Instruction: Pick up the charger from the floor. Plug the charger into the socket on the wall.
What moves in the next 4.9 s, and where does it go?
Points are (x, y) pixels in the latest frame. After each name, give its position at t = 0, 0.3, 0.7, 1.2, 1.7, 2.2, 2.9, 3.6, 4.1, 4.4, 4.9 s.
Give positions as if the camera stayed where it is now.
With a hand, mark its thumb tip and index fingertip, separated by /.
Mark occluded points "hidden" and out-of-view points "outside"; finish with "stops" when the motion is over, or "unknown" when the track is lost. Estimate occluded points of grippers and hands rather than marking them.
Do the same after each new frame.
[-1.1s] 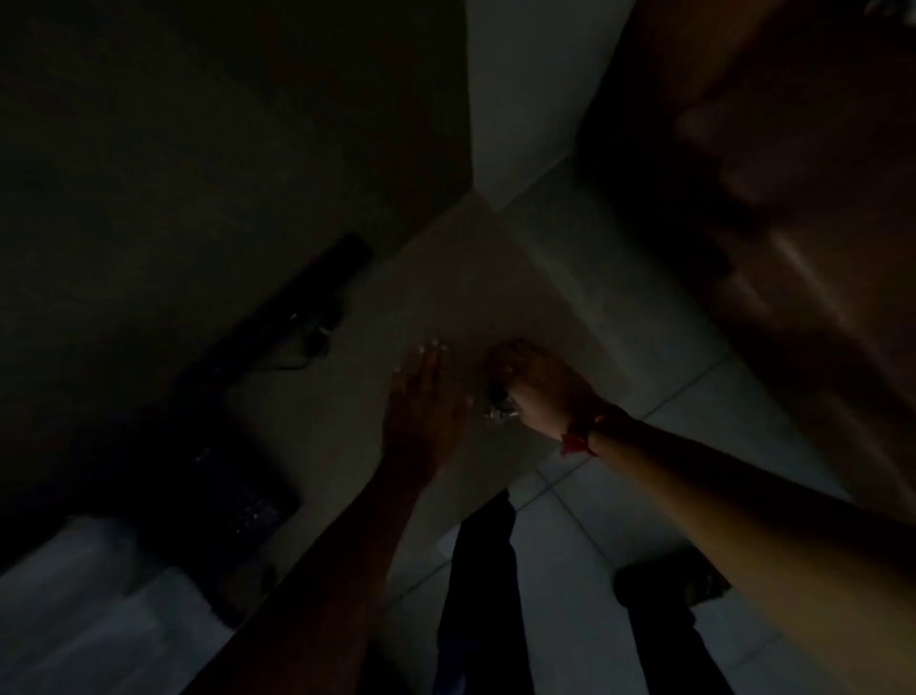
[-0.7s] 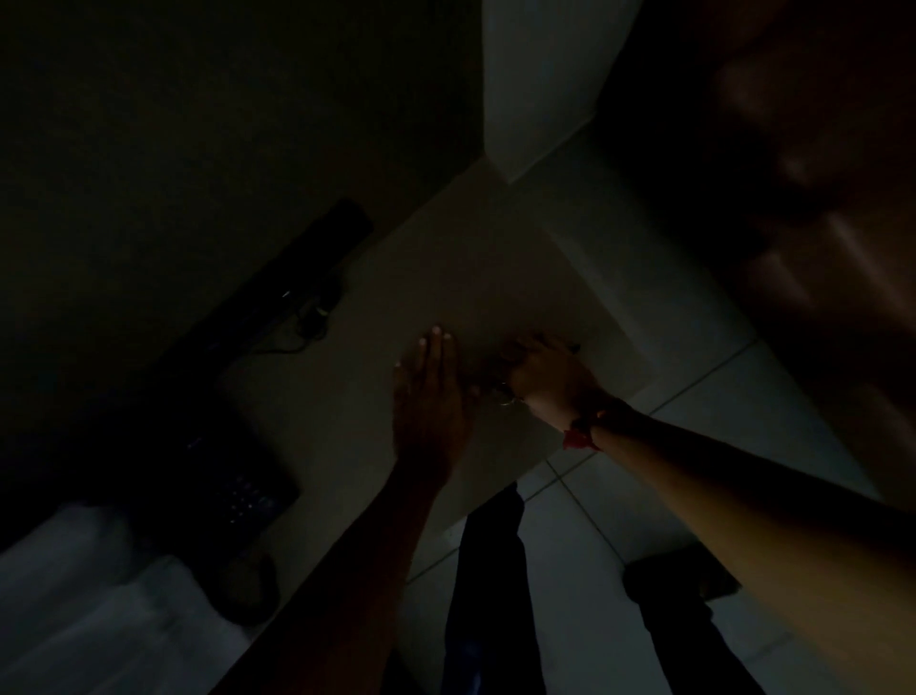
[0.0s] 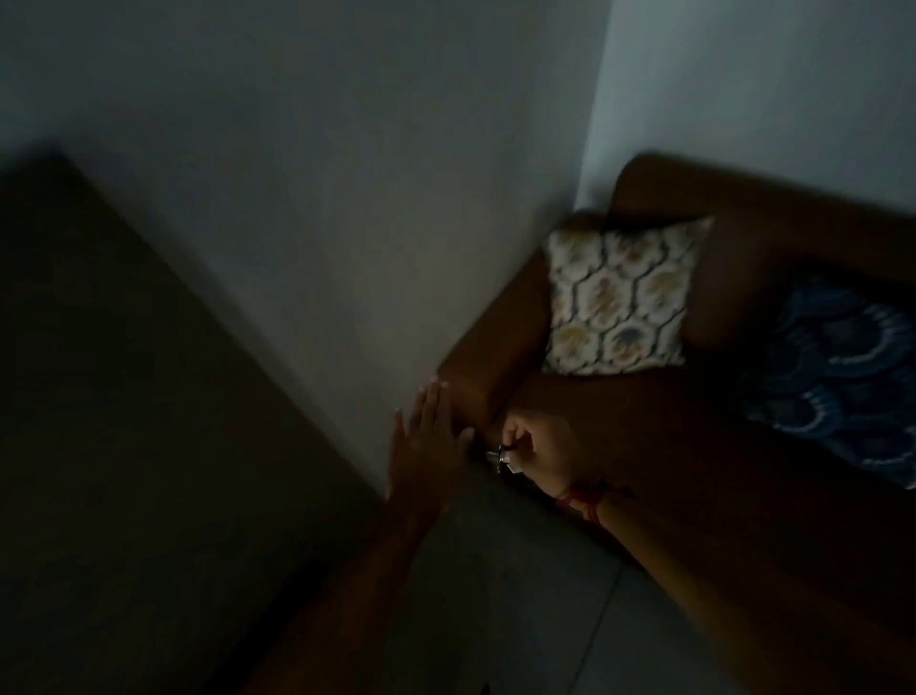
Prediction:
keys with black key tag: (498, 459) outside hidden hidden hidden hidden outside outside outside outside outside
left hand: (475, 411)/(447, 367) (803, 53)/outside unknown
right hand: (523, 446)/(520, 436) (912, 142)/(904, 117) unknown

